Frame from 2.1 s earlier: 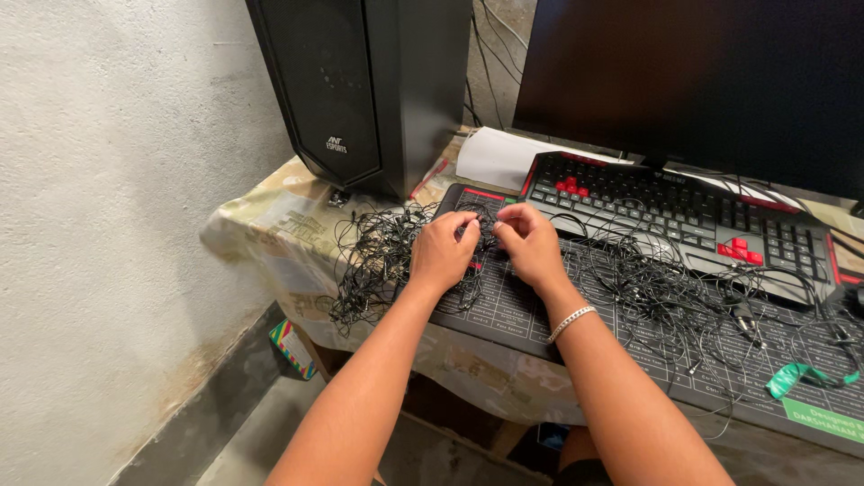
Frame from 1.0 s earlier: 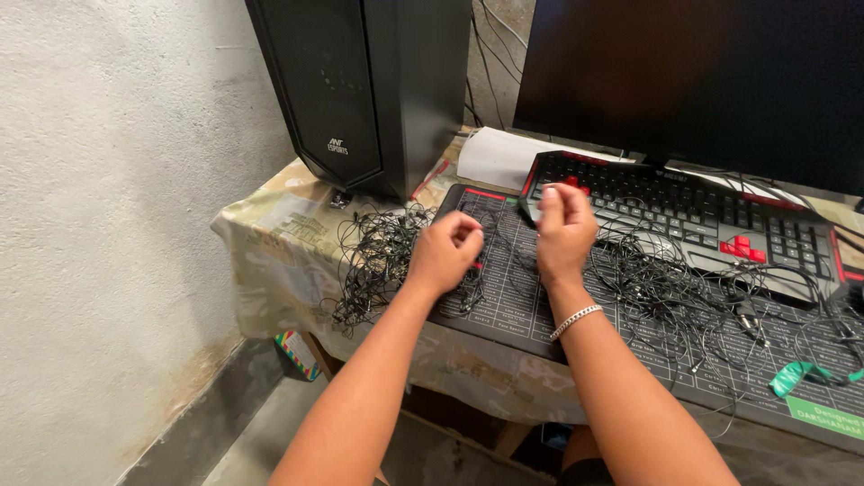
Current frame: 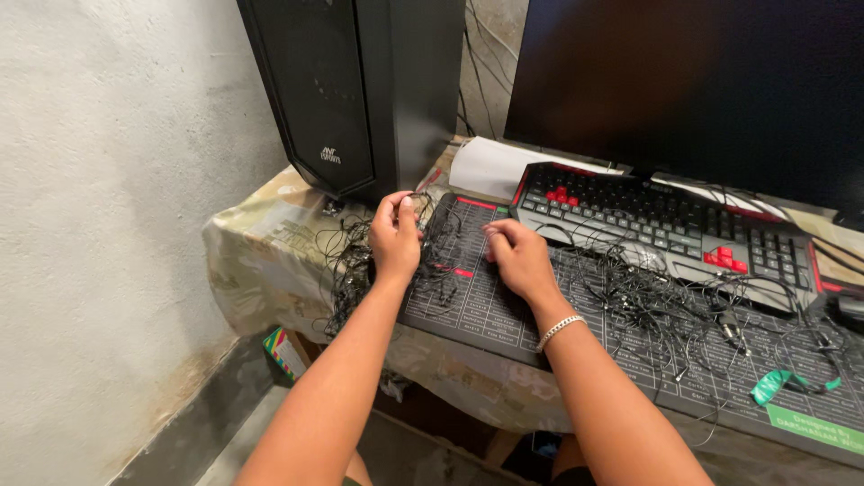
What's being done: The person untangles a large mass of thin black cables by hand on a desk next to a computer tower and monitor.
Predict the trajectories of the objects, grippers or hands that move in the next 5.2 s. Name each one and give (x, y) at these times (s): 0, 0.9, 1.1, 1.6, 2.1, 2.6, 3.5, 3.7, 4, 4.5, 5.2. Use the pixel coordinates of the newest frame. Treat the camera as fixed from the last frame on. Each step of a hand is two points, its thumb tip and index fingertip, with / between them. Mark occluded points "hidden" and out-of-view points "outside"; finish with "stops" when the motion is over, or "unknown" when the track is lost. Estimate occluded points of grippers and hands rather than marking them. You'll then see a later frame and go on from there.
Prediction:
tangled bundle of thin black cables: (387, 259) (396, 250) (383, 233) (391, 182) (386, 249) (422, 245) (409, 229) (410, 233) (425, 244) (418, 244) (400, 255)
left hand: (408, 199)/(413, 195) (445, 214)/(419, 161) (415, 168)/(399, 152) (400, 132)/(373, 109) (380, 266)/(357, 245) (425, 246)/(404, 197) (406, 129)/(407, 130) (423, 136)/(427, 142) (453, 144)/(458, 148) (458, 170)/(447, 158) (405, 167)/(406, 163)
right hand: (489, 238)/(484, 234) (506, 145)/(500, 152) (517, 140)/(511, 144) (523, 103)/(515, 107) (502, 201)/(499, 196) (541, 173)/(537, 174) (586, 155)/(582, 156) (566, 173)/(568, 134) (465, 218)/(464, 189) (479, 175)/(480, 179) (475, 249)/(474, 245)

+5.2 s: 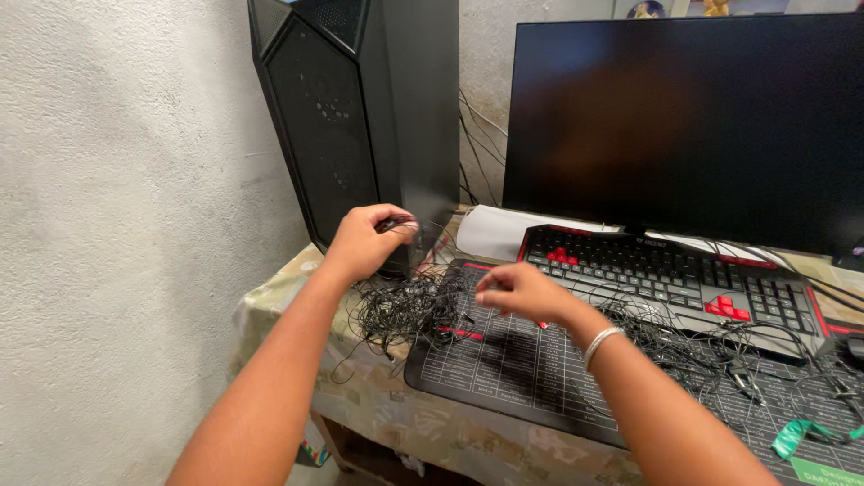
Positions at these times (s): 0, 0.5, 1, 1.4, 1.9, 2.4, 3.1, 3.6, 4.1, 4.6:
tangled bundle of thin black cables: (410, 308) (415, 305) (430, 320) (398, 301) (430, 309) (426, 309) (412, 301) stops
left hand: (413, 230)/(413, 226) (404, 268)/(406, 248) (482, 297)/(477, 262) (408, 283)/(408, 255) (437, 285)/(433, 277) (435, 250)/(438, 262) (439, 288)/(438, 271) (437, 277)/(437, 278) stops
right hand: (477, 299)/(477, 296) (529, 265)/(550, 273) (518, 208)/(513, 221) (567, 205)/(559, 213) (589, 211)/(594, 199) (457, 288)/(458, 285) (487, 259)/(483, 251) (464, 294)/(472, 271) (465, 284)/(465, 280) (495, 269)/(499, 255)

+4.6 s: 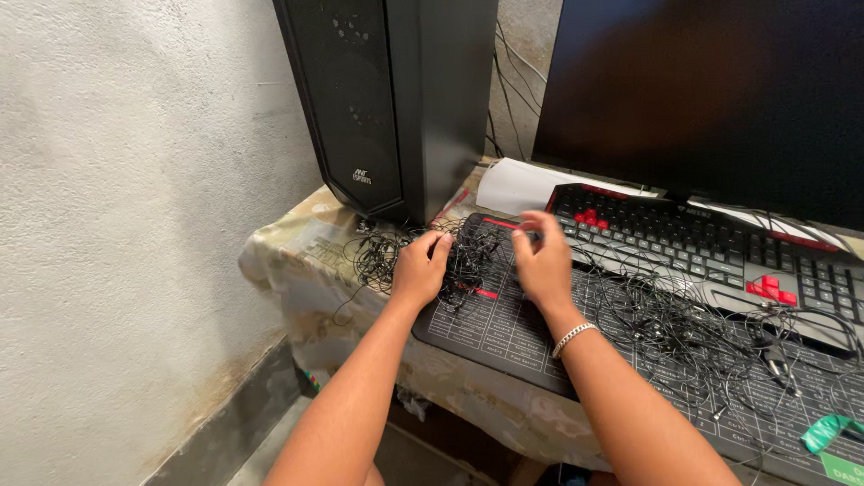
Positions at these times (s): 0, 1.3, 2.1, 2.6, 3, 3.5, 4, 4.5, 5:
tangled bundle of thin black cables: (424, 261) (413, 262) (420, 261) (418, 257) (421, 262) (426, 262) (424, 263) (419, 262) (407, 258)
left hand: (449, 236)/(448, 239) (455, 236)/(455, 240) (452, 233)/(451, 241) (426, 237)/(430, 215) (475, 253)/(468, 241) (502, 240)/(497, 231) (471, 236)/(474, 231) (497, 263)/(483, 256) (459, 250)/(463, 237)
right hand: (518, 235)/(524, 220) (476, 260)/(480, 241) (499, 236)/(497, 234) (520, 225)/(513, 230) (519, 222)/(510, 231) (518, 222)/(506, 232) (495, 247)/(492, 242) (508, 237)/(500, 245) (483, 269)/(507, 224)

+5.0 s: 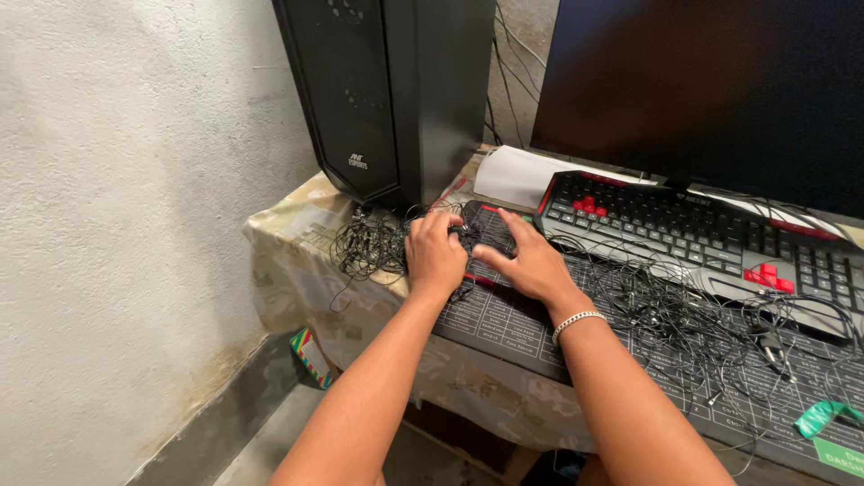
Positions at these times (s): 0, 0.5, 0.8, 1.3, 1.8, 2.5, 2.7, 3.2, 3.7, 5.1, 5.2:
tangled bundle of thin black cables: (402, 246) (400, 244) (406, 245) (409, 248) (410, 250) (412, 247) (413, 233) (410, 251) (414, 239) (422, 252) (414, 250)
left hand: (455, 237)/(459, 224) (436, 231)/(438, 210) (453, 222)/(452, 207) (451, 235)/(457, 227) (498, 226)/(482, 226) (445, 186)/(445, 188) (392, 161)/(409, 167) (471, 226)/(454, 199) (377, 189)/(380, 184) (493, 206)/(474, 173) (522, 248)/(511, 179)
right hand: (478, 255)/(504, 211) (497, 252)/(504, 248) (520, 221)/(516, 224) (539, 207)/(531, 199) (531, 214)/(519, 206) (537, 218)/(530, 212) (542, 218)/(537, 211) (550, 216)/(546, 209) (564, 212)/(562, 204) (573, 208)/(569, 207) (577, 207)/(572, 203)

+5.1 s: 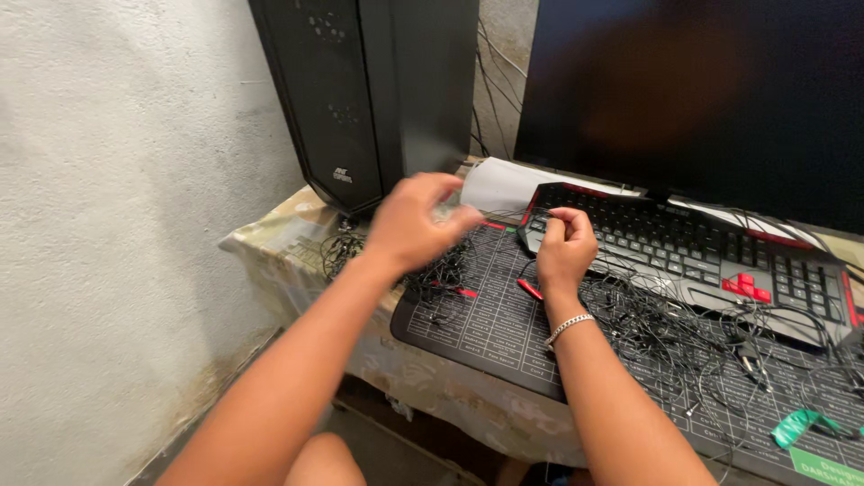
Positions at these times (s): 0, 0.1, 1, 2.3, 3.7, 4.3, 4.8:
tangled bundle of thin black cables: (408, 263) (400, 261) (375, 250) (392, 263) (400, 254) (386, 257) (386, 262)
left hand: (473, 218)/(456, 186) (504, 259)/(491, 192) (412, 233)/(409, 216) (425, 231)/(420, 231) (397, 206)/(402, 196) (438, 249)/(429, 230) (461, 231)/(446, 201)
right hand: (555, 218)/(552, 217) (558, 217)/(554, 213) (555, 229)/(563, 199) (482, 243)/(488, 241) (491, 235)/(489, 244) (485, 241)/(486, 245) (483, 241)/(489, 241)

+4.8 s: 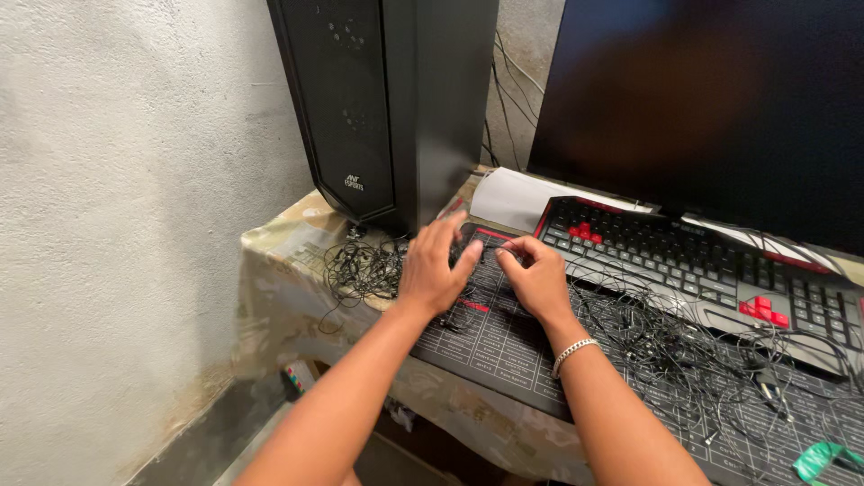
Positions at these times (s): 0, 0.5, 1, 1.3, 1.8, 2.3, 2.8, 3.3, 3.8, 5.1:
tangled bundle of thin black cables: (398, 273) (401, 272) (394, 270) (394, 270) (397, 273) (397, 273) (398, 273) (397, 273) (397, 275) (378, 258)
left hand: (478, 244)/(464, 213) (479, 263)/(466, 250) (473, 252)/(464, 246) (472, 257)/(466, 253) (474, 259)/(465, 257) (473, 252)/(464, 258) (473, 253)/(466, 246) (475, 258)/(461, 259) (467, 250)/(460, 247) (433, 269)/(432, 225)
right hand: (498, 255)/(504, 254) (507, 255)/(501, 249) (485, 267)/(494, 250) (479, 271)/(488, 258) (484, 263)/(491, 251) (479, 270)/(486, 261) (485, 259)/(490, 252) (486, 258)/(492, 252) (485, 273)/(482, 261) (476, 294)/(489, 264)

